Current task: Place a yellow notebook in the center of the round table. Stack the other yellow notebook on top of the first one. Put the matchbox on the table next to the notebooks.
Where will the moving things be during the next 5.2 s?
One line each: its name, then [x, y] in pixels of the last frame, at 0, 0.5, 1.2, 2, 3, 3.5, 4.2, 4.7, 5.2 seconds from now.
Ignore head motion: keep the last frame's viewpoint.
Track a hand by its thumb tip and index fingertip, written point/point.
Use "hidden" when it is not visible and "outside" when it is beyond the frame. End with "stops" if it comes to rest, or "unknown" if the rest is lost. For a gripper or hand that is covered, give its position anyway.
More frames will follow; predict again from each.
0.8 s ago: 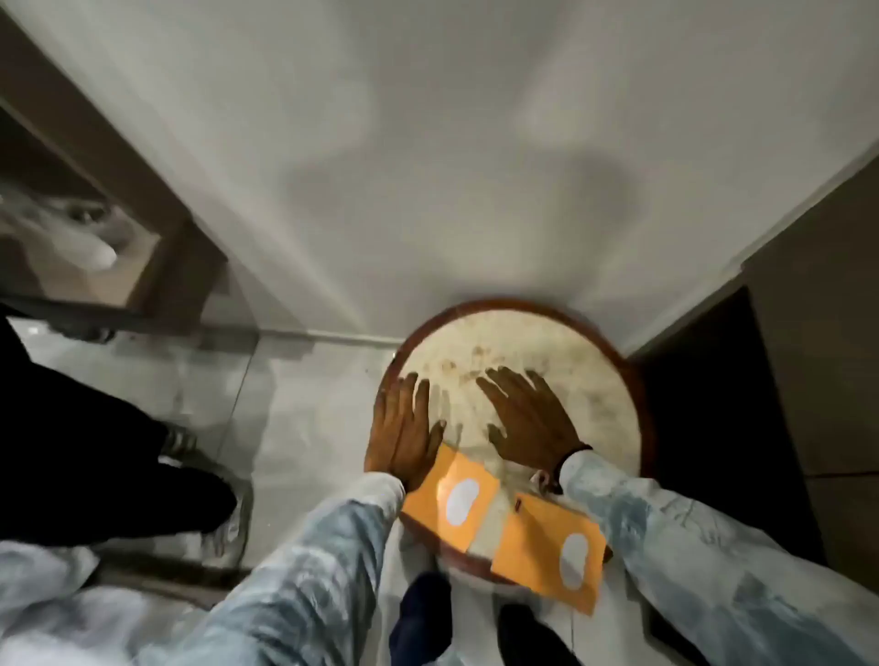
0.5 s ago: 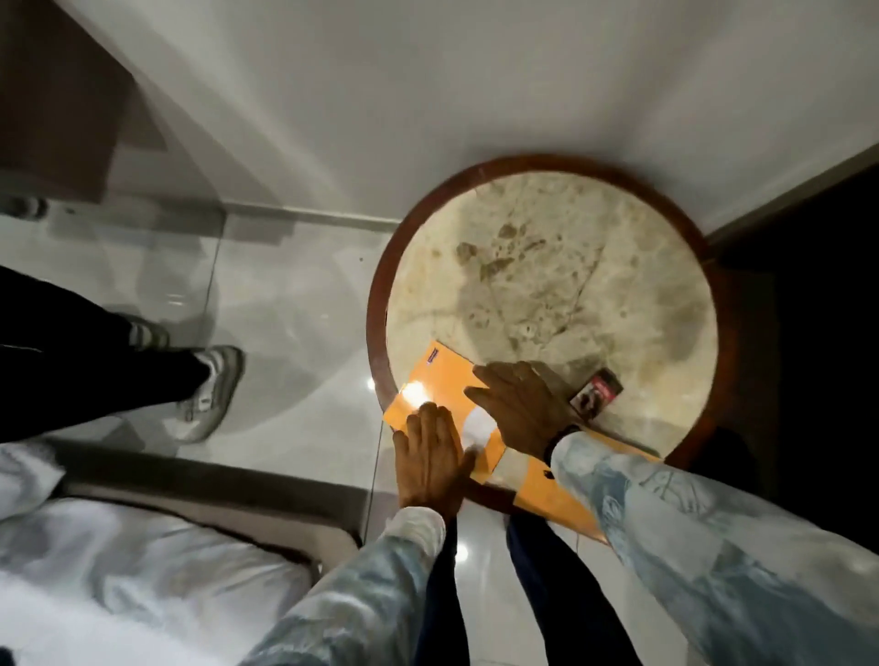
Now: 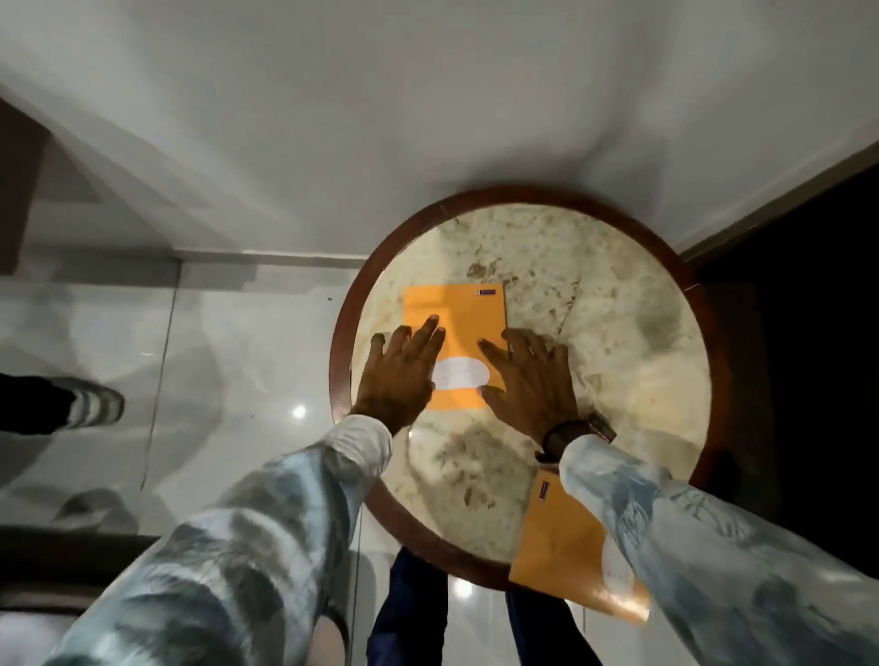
yellow notebook with white oval label: [455, 346] [460, 324] [462, 323] [462, 323] hidden hidden hidden hidden hidden
yellow notebook with scribbled cover: [582, 545] [582, 545] [593, 544] [518, 367] [461, 318] [476, 300] [476, 316] [474, 322] [476, 326]
small red and black matchbox: [597, 428] [597, 428] [597, 428] [597, 428] [597, 428] [597, 428] [597, 428] [597, 428] [587, 448]
left hand: [431, 378]/[437, 324] [433, 347]/[444, 304] [561, 540]/[527, 495] [453, 384]/[445, 376] [422, 323]/[411, 317] [442, 313]/[433, 287] [450, 328]/[424, 305] [448, 332]/[417, 295] [514, 428]/[513, 399]
right hand: [484, 394]/[488, 345] [487, 368]/[492, 322] [635, 567]/[665, 545] [529, 422]/[529, 402] [491, 342]/[513, 348] [501, 285]/[512, 260] [497, 305]/[526, 283] [489, 312]/[524, 292] [573, 467]/[599, 423]

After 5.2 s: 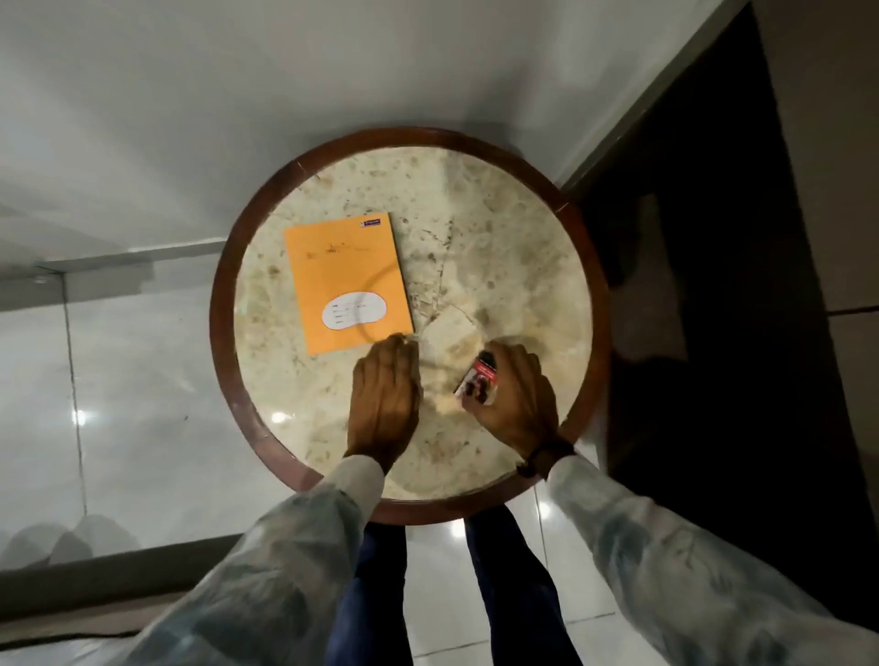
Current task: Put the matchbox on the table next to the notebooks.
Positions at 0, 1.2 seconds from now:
small red and black matchbox: [478, 379] [481, 261]
left hand: [404, 375]/[402, 348] [448, 414]/[431, 368]
right hand: [464, 400]/[483, 353] [461, 270]/[497, 258]

